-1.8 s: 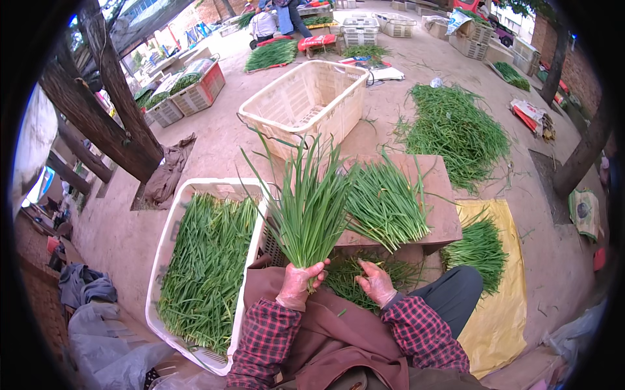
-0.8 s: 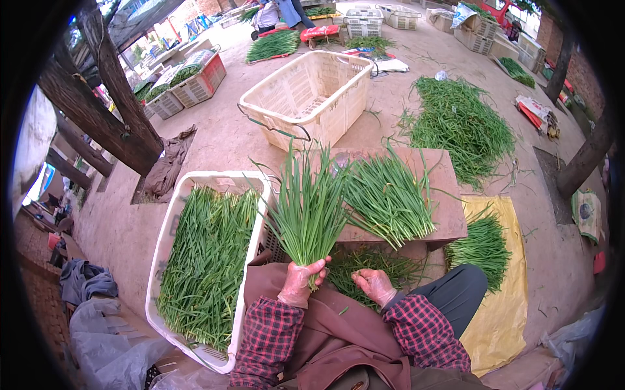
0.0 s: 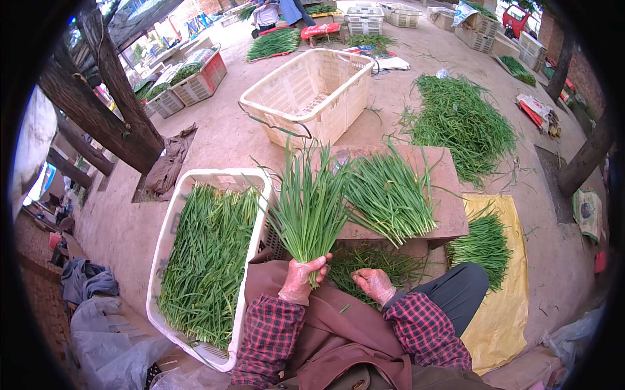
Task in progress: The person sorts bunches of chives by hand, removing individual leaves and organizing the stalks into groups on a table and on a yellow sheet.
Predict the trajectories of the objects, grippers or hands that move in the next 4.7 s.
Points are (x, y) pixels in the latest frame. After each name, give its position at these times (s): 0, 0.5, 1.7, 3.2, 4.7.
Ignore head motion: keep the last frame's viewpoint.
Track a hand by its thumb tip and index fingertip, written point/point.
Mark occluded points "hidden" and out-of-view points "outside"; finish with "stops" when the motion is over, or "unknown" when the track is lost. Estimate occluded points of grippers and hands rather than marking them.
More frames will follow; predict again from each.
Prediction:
bunch of long green chives: (308, 212) (308, 212) (308, 213) (351, 229) (345, 254)
left hand: (324, 259)/(327, 255) (324, 257)/(327, 254) (324, 256)/(326, 251) (346, 282)/(348, 272) (345, 307)/(363, 293)

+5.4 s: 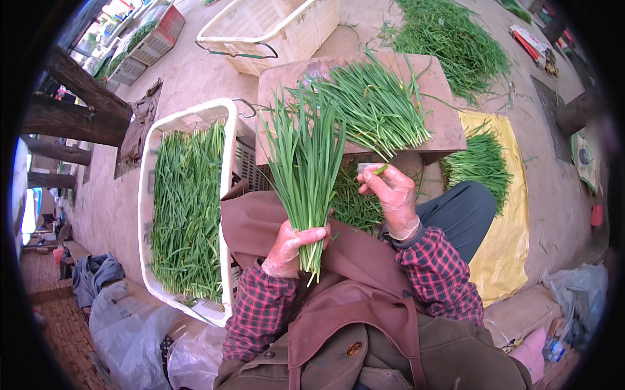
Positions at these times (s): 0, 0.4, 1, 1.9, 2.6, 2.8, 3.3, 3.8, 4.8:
bunch of long green chives: (307, 175) (311, 179) (312, 186) (317, 199) (316, 212) (311, 204) (310, 200) (311, 195) (284, 215)
left hand: (324, 231)/(329, 212) (332, 237)/(330, 224) (324, 244)/(325, 226) (317, 265)/(316, 255) (318, 270)/(313, 264) (316, 265)/(310, 259) (315, 263)/(311, 255) (314, 257)/(315, 247) (284, 278)/(285, 269)
right hand: (366, 175)/(362, 170) (319, 177)/(320, 162) (352, 160)/(351, 158) (397, 138)/(397, 141) (326, 154)/(336, 169) (340, 158)/(347, 172) (344, 169)/(344, 167) (366, 156)/(366, 148) (370, 202)/(366, 188)

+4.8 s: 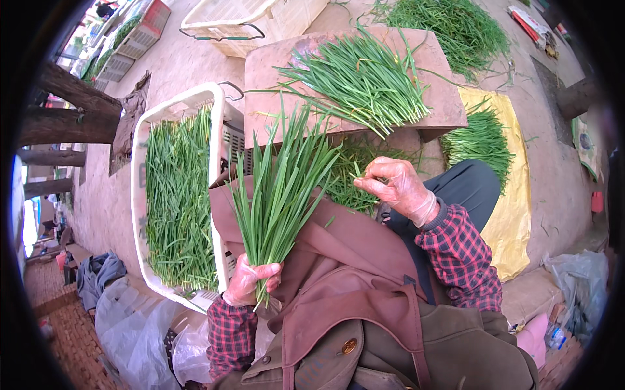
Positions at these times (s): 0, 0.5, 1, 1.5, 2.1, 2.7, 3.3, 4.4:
bunch of long green chives: (275, 200) (281, 199) (282, 203) (287, 205) (291, 211) (289, 210) (280, 207) (250, 212)
left hand: (278, 267)/(280, 257) (287, 267)/(282, 262) (288, 267)/(282, 264) (290, 270)/(284, 265) (294, 272)/(287, 267) (292, 273)/(286, 270) (281, 274)/(282, 263) (254, 284)/(260, 269)
right hand: (366, 183)/(360, 167) (302, 205)/(316, 215) (333, 191)/(339, 195) (320, 215)/(331, 233) (307, 186)/(303, 169) (336, 185)/(336, 185) (341, 165)/(348, 186) (347, 176)/(343, 172)

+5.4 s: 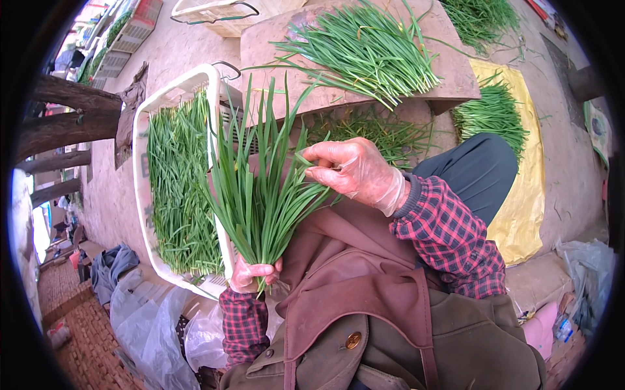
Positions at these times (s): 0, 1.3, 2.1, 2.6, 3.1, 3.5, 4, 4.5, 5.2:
bunch of long green chives: (262, 197) (282, 193) (262, 169) (268, 178) (270, 187) (270, 185) (279, 190) (275, 188) (275, 194)
left hand: (270, 270)/(276, 253) (287, 265)/(285, 252) (205, 196)/(210, 173) (224, 215)/(217, 197) (226, 221)/(216, 207) (226, 223)/(215, 208) (233, 223)/(227, 208) (230, 221)/(226, 204) (228, 233)/(216, 216)
right hand: (312, 173)/(310, 157) (376, 127)/(376, 127) (371, 139)/(368, 139) (375, 130)/(367, 127) (366, 144)/(361, 137) (351, 159)/(370, 167) (351, 151)/(358, 168) (327, 174)/(318, 153) (377, 143)/(373, 130)

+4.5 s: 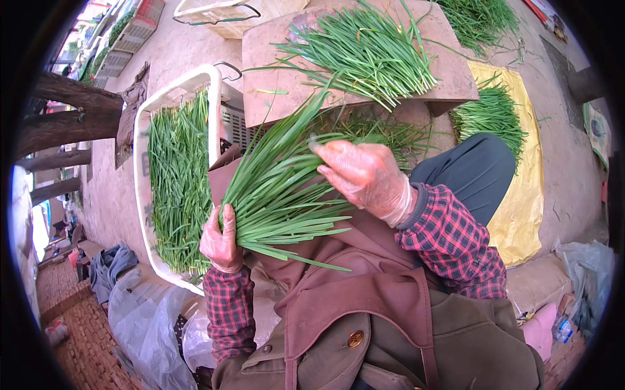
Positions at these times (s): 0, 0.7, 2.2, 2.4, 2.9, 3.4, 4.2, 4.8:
bunch of long green chives: (275, 187) (275, 193) (283, 199) (281, 200) (257, 189) (390, 85) (518, 170) (490, 154)
left hand: (230, 219)/(226, 202) (227, 231)/(216, 213) (282, 276)/(284, 261) (281, 275)/(283, 263) (265, 265)/(270, 249) (337, 188)/(333, 165) (312, 102)/(313, 91) (298, 128)/(298, 122)
right hand: (327, 172)/(318, 152) (376, 143)/(372, 129) (359, 129)/(362, 151) (362, 129)/(364, 142) (368, 183)/(366, 174) (327, 162)/(322, 115) (507, 156)/(508, 159) (480, 146)/(482, 156)

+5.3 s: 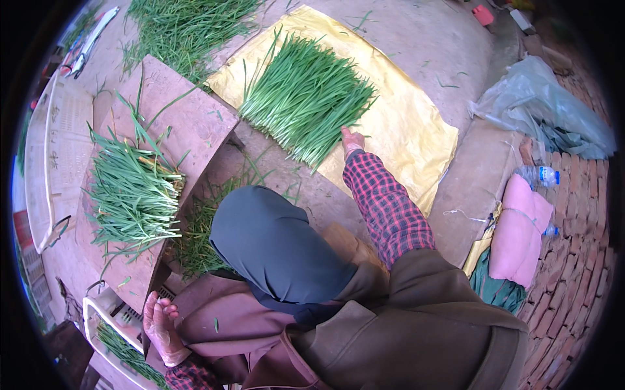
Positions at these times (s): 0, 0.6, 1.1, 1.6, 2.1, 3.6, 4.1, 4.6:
small bunch of green chives: (133, 214) (133, 214) (133, 214) (133, 214) (133, 214) (139, 239) (136, 237) (139, 244)
right hand: (338, 127)/(345, 134) (332, 139)/(334, 138) (277, 177)/(275, 164) (277, 172)/(278, 165) (202, 147)/(203, 142) (171, 216)/(163, 197) (166, 262)/(179, 250) (175, 265)/(174, 252)

